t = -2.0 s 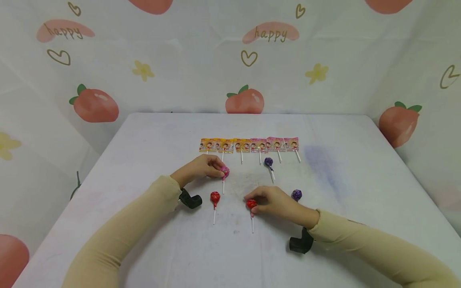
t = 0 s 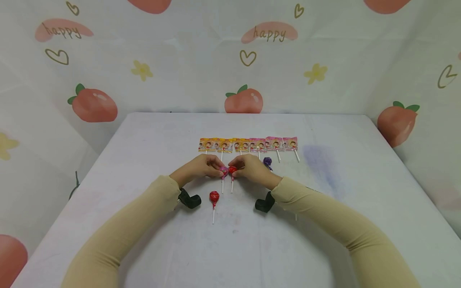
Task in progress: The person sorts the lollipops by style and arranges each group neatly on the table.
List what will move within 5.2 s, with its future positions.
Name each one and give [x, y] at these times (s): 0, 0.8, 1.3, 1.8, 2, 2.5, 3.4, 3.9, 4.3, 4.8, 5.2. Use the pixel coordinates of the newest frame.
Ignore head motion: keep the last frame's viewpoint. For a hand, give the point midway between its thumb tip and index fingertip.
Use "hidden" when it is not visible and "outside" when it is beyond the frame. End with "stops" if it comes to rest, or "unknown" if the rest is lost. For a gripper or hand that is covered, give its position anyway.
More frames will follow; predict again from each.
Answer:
red round lollipop: [214, 197] [214, 197] [214, 197] [214, 197] [214, 197] [226, 172] [242, 170] stops
right hand: [227, 171] [222, 165] [210, 192] [208, 198] [208, 198] [222, 172] [238, 168] stops

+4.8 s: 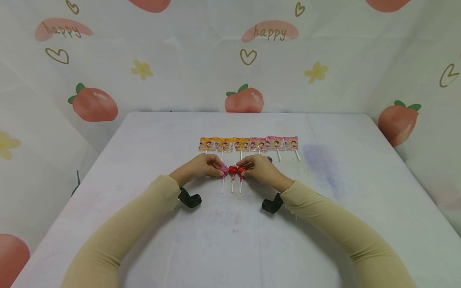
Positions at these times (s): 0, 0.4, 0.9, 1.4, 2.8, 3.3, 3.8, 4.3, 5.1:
purple round lollipop: [270, 159] [270, 159] [270, 159] [268, 162] [267, 145] [254, 160] [251, 171] stops
right hand: [237, 171] [238, 168] [257, 140] [262, 153] [263, 146] [250, 161] [247, 172] stops

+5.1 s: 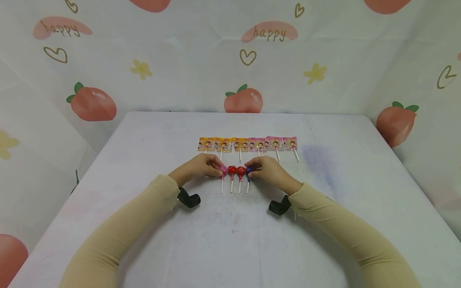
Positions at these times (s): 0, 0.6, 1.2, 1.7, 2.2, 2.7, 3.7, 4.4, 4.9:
purple round lollipop: hidden hidden hidden [294, 195] [294, 195] [295, 195] [289, 177] [265, 166] [259, 170]
right hand: [244, 171] [244, 172] [247, 162] [268, 147] [288, 164] [293, 190] [285, 178] [262, 167] [256, 171]

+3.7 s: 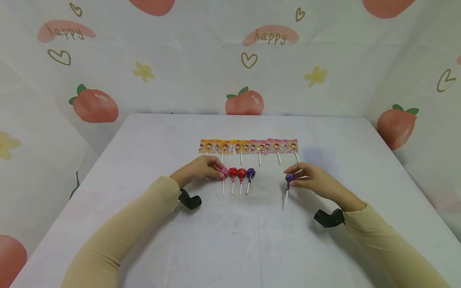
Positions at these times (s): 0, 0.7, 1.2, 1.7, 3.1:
purple round lollipop: [290, 178] [266, 167] [260, 172] stops
right hand: [286, 180] [263, 169] [257, 173] stops

